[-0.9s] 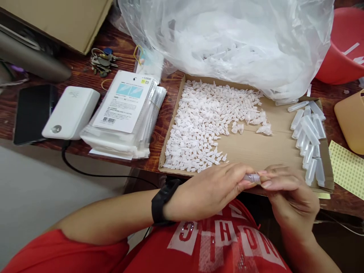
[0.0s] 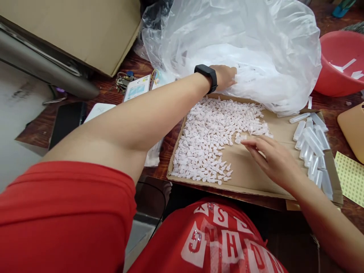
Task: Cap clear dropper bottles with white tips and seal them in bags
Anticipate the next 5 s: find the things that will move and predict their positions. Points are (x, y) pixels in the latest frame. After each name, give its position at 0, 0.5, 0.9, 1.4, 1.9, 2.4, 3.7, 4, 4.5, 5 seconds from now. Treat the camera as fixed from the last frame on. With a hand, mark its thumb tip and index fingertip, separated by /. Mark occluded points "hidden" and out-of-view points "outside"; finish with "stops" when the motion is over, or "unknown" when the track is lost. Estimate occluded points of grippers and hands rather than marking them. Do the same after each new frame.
clear dropper bottle: hidden hidden hidden (216, 160) (220, 164) (227, 171) hidden (237, 189) (229, 191) (231, 202)
clear dropper bottle: hidden hidden (227, 71) (226, 166) (236, 167) (243, 173) (250, 213) (241, 193) (234, 196) hidden
white dropper tip: hidden hidden hidden hidden hidden hidden hidden (247, 179) (241, 185) (248, 203)
white dropper tip: hidden hidden hidden (255, 146) (256, 183) (262, 190) (276, 205) (252, 185) (246, 193) hidden
clear conical cap: hidden hidden hidden (251, 151) (251, 151) (251, 151) (251, 151) (251, 151) (258, 161) (252, 203)
left hand: (238, 83)/(234, 78) (234, 87)/(230, 86) (232, 87)/(231, 78) (236, 155)/(237, 151) (237, 153)/(238, 161) (242, 157)/(246, 167) (257, 190)/(249, 183) (253, 204)/(240, 198) (253, 205)/(243, 216) (250, 226)/(231, 217)
right hand: (249, 148)/(242, 144) (239, 133)/(234, 137) (246, 139)/(235, 137) (257, 155)/(254, 140) (250, 187)/(256, 188) (256, 188)/(260, 193) (265, 205)/(262, 202) (256, 170)/(250, 160) (254, 167)/(249, 155) (249, 211)/(246, 202)

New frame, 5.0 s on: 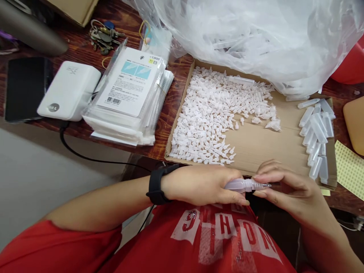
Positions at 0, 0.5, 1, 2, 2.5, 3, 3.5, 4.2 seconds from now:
clear dropper bottle: (236, 184) (238, 189) (238, 191) (233, 155) (227, 157) (235, 184) (238, 201) (235, 210)
clear dropper bottle: hidden hidden hidden (236, 166) (235, 167) (239, 180) (243, 194) (243, 196)
white dropper tip: (255, 185) (255, 189) (254, 193) (244, 137) (236, 141) (255, 183) (256, 206) (253, 220)
white dropper tip: hidden hidden hidden (249, 145) (249, 149) (255, 173) (261, 198) hidden
clear conical cap: (262, 185) (257, 190) (257, 193) (244, 137) (236, 141) (256, 183) (257, 208) (255, 222)
clear conical cap: (256, 121) (256, 121) (256, 121) (257, 121) (268, 140) (267, 186) (263, 198) (256, 199)
left hand: (258, 207)/(235, 198) (249, 202)/(232, 200) (247, 204)/(229, 201) (261, 154)/(264, 170) (256, 162)/(264, 164) (250, 199)/(257, 187) (237, 196)/(246, 195) (236, 197)/(248, 188)
right hand: (256, 193)/(254, 184) (249, 198)/(248, 182) (247, 205)/(249, 187) (255, 129)/(254, 121) (269, 146)/(262, 135) (264, 189)/(260, 180) (259, 200)/(255, 190) (258, 197)/(252, 190)

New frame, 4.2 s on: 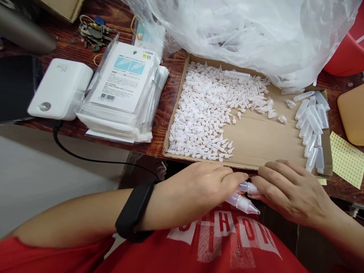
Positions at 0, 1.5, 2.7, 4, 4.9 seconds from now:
clear dropper bottle: (234, 200) (236, 132) (248, 141) hidden hidden
clear dropper bottle: (242, 187) (243, 128) (255, 137) hidden hidden
clear packaging bag with printed card: (123, 77) (123, 77) (199, 67) (242, 128) (244, 132)
left hand: (235, 188)/(246, 179) (113, 65)/(90, 61) (194, 73)/(196, 55) (247, 131)/(257, 125) (256, 140)/(258, 132)
right hand: (257, 187)/(250, 181) (249, 141)/(253, 131) (257, 153)/(262, 142) (244, 162)/(255, 137) (255, 147)/(244, 134)

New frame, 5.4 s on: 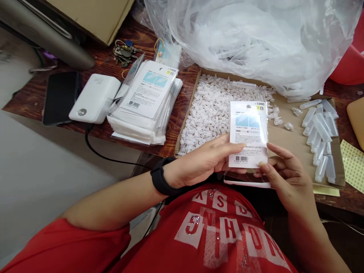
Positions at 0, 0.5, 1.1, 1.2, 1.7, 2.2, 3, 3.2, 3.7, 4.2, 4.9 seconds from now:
clear packaging bag with printed card: (249, 135) (251, 129) (251, 133) (253, 133) (253, 135) (254, 138) (258, 147) (255, 155) (251, 162) (249, 159) (248, 157)
white adhesive backing strip: (247, 184) (248, 173) (262, 179) (266, 181) (284, 189) outside hidden hidden hidden hidden hidden
left hand: (251, 145)/(259, 138) (251, 151)/(231, 117) (255, 144)/(248, 123) (257, 143)/(251, 122) (251, 142)/(254, 130) (257, 147)/(254, 146) (258, 163)/(264, 152) (251, 175)/(258, 158) (242, 183)/(255, 164) (239, 188)/(252, 163) (240, 181)/(251, 162)
right hand: (260, 166)/(264, 148) (263, 168)/(263, 161) (247, 168)/(249, 165) (250, 166)/(253, 165) (298, 209)/(303, 215) outside (284, 178)/(273, 175) (282, 184)/(273, 179) (248, 195)/(246, 194) (244, 181)/(246, 183) (243, 180)/(244, 181)

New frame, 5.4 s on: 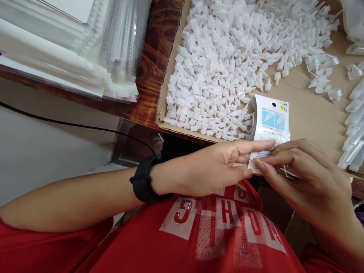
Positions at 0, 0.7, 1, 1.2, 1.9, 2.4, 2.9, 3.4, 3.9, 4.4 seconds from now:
clear packaging bag with printed card: (270, 135) (269, 135) (274, 134) (272, 134) (271, 135) (269, 135) (272, 139) (280, 143) (285, 152) (286, 151)
left hand: (263, 170)/(275, 143) (270, 172)/(278, 136) (267, 173)/(279, 138) (268, 174)/(281, 140) (266, 173)/(281, 139) (262, 174)/(278, 139) (265, 177)/(277, 139) (269, 184)/(285, 143) (278, 186)/(287, 153) (287, 177)/(273, 128)
right hand: (261, 166)/(265, 169) (266, 169)/(268, 156) (263, 169)/(263, 167) (262, 166)/(261, 168) (260, 164)/(262, 168) (259, 163)/(260, 168) (268, 170)/(272, 155) (287, 184)/(291, 187) (295, 191)/(300, 204) (288, 199)/(295, 209)

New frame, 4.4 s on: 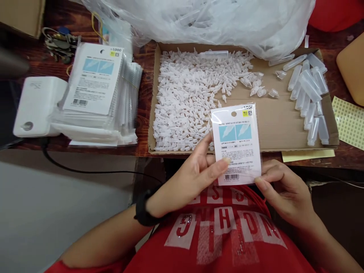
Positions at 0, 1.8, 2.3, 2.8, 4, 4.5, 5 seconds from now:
clear packaging bag with printed card: (236, 145) (229, 160) (234, 174) (229, 193) (233, 214) (230, 212) (225, 212)
left hand: (230, 161)/(226, 131) (197, 131)/(229, 117) unknown
right hand: (256, 182)/(258, 188) (277, 186)/(286, 197) (298, 184)/(285, 178) (272, 192)/(267, 197) (264, 200)/(261, 199) (260, 204)/(255, 198) (261, 208)/(266, 207)

